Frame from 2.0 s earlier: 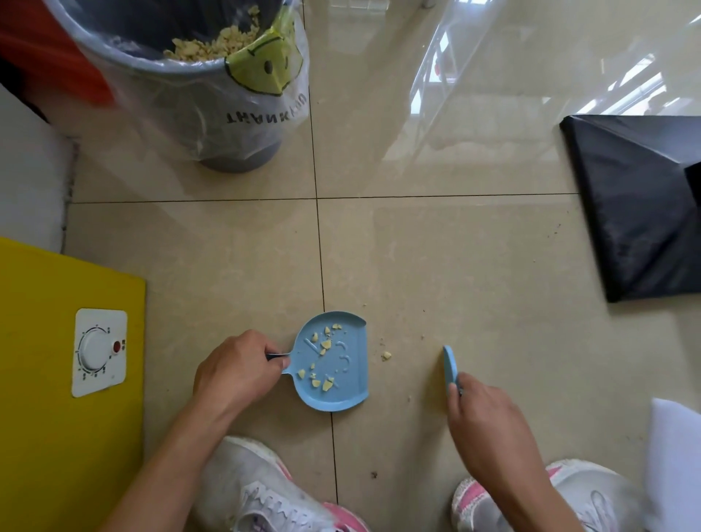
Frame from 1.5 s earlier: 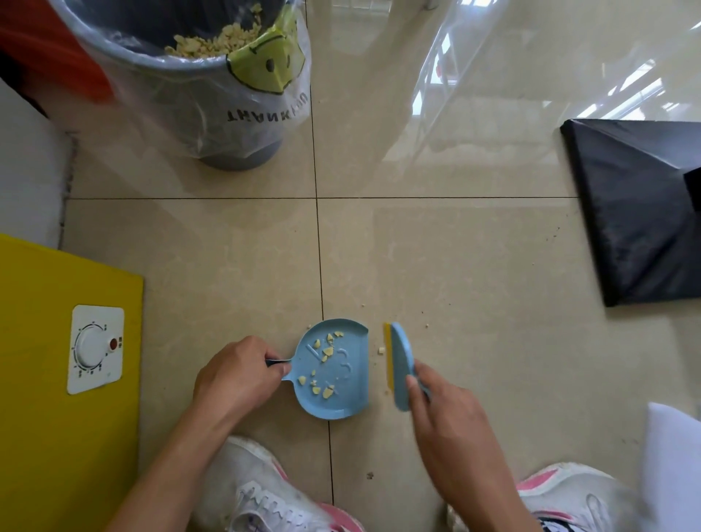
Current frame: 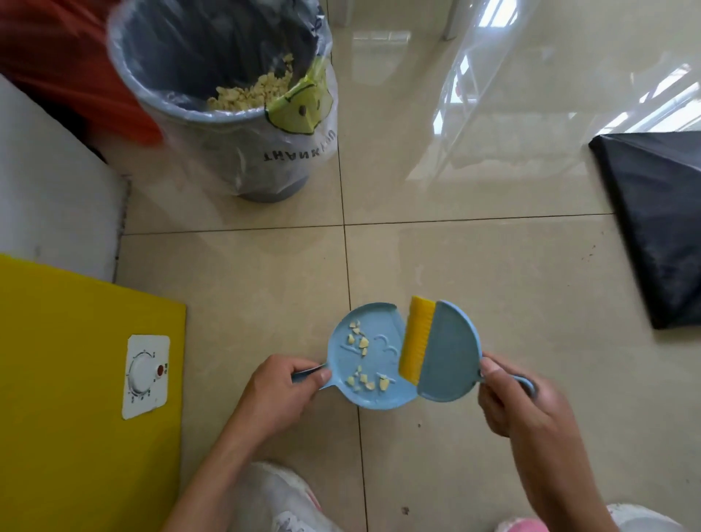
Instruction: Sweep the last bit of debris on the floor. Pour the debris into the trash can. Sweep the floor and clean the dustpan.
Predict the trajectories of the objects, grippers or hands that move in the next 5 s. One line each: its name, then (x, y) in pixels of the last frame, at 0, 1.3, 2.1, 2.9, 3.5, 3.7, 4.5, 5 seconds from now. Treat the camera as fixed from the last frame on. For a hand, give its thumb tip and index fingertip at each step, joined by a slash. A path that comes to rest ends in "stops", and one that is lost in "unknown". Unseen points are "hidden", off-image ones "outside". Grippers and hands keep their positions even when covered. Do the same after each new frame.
small blue dustpan: (369, 356) outside (198, 286) (240, 281) (290, 294) (314, 297) (328, 305) (371, 333)
blue hand brush with yellow bristles: (444, 350) outside (282, 330) (439, 359) (412, 359) (458, 355) (454, 365) (415, 470)
pale yellow crumbs: (364, 360) hidden hidden hidden hidden hidden hidden (449, 363)
left hand: (325, 368)/(319, 388) (139, 66)/(116, 26) (191, 343)/(192, 324) (229, 339)/(227, 313) (265, 348)/(264, 322) (283, 351)/(287, 324) (296, 359)/(298, 329) (325, 380)/(331, 351)
right hand: (481, 363)/(472, 393) outside/(324, 0) (311, 308)/(313, 331) (471, 361)/(466, 389) (439, 347)/(442, 385) (490, 344)/(483, 368) (459, 341)/(461, 346) (420, 444)/(423, 450)

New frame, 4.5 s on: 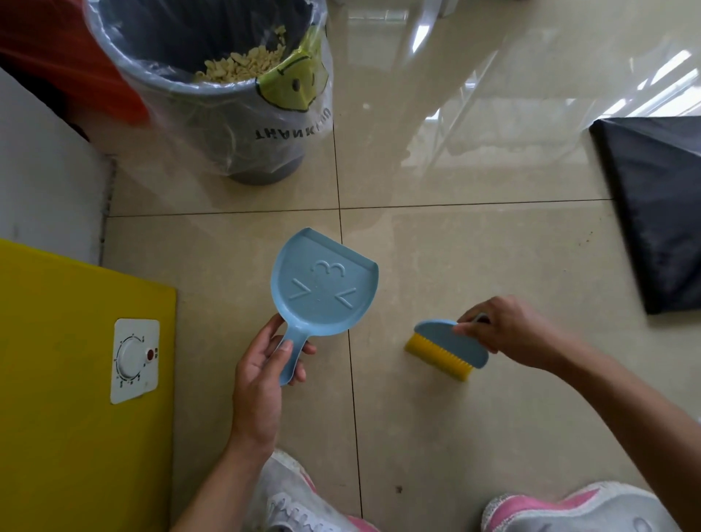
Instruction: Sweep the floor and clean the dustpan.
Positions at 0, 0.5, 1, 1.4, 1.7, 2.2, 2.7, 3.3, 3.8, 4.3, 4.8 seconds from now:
small blue dustpan: (323, 286) (366, 314) (299, 266) (286, 252) (309, 271) (368, 327) (396, 350) (381, 352) (377, 364) (359, 364) (339, 366)
blue hand brush with yellow bristles: (449, 347) (409, 449) (435, 317) (341, 295) (456, 337) (510, 303) (414, 345) (404, 348) (389, 352) (421, 336) (480, 325)
pale yellow crumbs: hidden (449, 342) (449, 342) (449, 342) (449, 342) (449, 342) hidden hidden hidden (353, 370) (319, 364)
left hand: (289, 340)/(292, 310) (320, 362)/(326, 333) (257, 328)/(266, 296) (245, 317)/(250, 284) (266, 333)/(274, 301) (326, 346)/(328, 329) (364, 352)/(370, 335) (346, 355)/(352, 338) (343, 364)/(351, 357) (318, 372)/(328, 363) (297, 374)/(307, 363)
right hand: (455, 323)/(457, 328) (414, 424)/(417, 430) (453, 287)/(464, 315) (367, 281)/(357, 305) (489, 335)/(482, 363) (523, 318)/(521, 319) (432, 352)/(422, 344) (426, 356)/(415, 359) (409, 368)/(401, 359) (433, 359)/(425, 351) (491, 333)/(485, 340)

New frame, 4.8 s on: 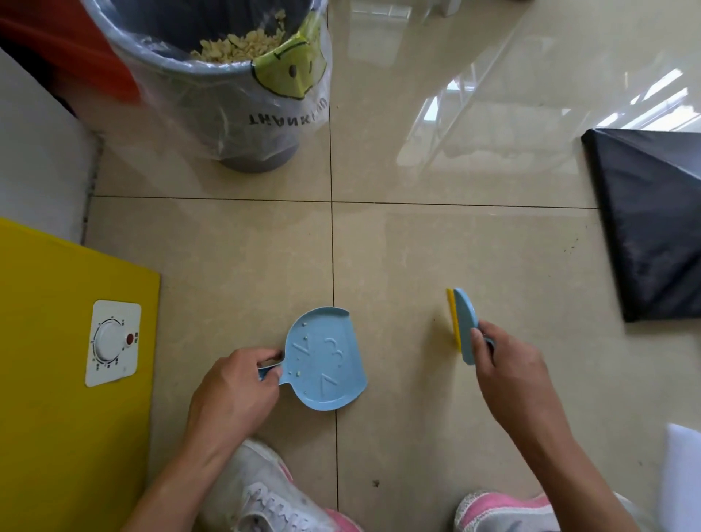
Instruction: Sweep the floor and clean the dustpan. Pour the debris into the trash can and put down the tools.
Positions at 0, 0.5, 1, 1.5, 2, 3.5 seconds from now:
small blue dustpan: (322, 360) (326, 330) (226, 52) outside outside outside
blue hand brush with yellow bristles: (463, 325) (357, 314) outside outside outside outside
pale yellow crumbs: (300, 353) (308, 308) outside hidden hidden hidden
left hand: (279, 366)/(290, 356) (288, 345)/(296, 338) (174, 118)/(191, 110) outside (128, 1)/outside (146, 37)/outside
right hand: (474, 333)/(467, 340) (392, 307)/(404, 338) outside outside outside outside/(263, 40)

